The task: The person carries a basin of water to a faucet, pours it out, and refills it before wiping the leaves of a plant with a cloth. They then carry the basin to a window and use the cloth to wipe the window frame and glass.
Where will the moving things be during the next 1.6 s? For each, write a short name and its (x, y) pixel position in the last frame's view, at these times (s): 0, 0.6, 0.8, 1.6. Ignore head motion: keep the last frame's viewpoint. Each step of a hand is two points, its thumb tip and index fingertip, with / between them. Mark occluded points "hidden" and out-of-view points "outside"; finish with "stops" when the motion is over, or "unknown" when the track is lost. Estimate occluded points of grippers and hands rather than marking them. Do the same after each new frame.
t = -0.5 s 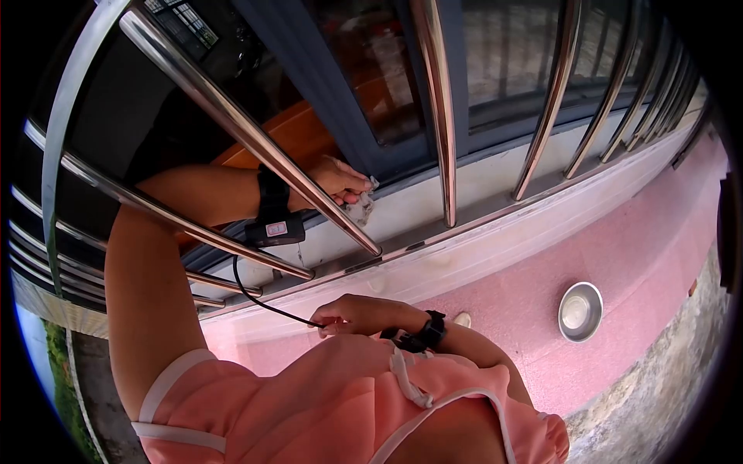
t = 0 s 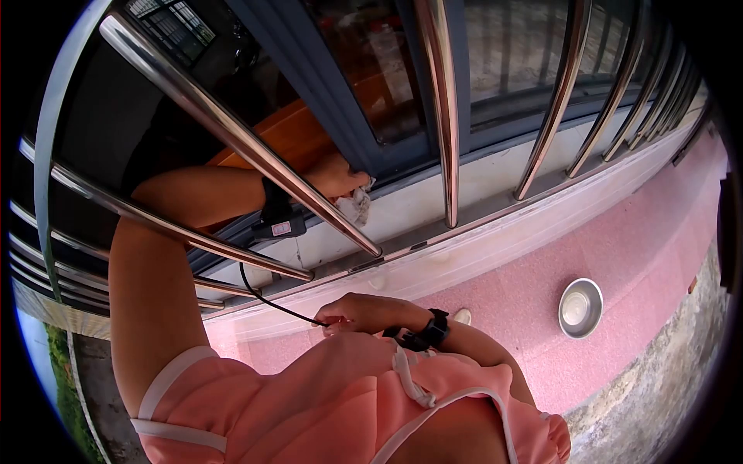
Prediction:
left hand: (371, 176)/(358, 178) (355, 174)/(354, 177) (356, 182)/(354, 181) (360, 182)/(355, 171)
right hand: (329, 335)/(320, 324) (329, 337)/(319, 327) (324, 339)/(315, 330) (333, 352)/(325, 345)

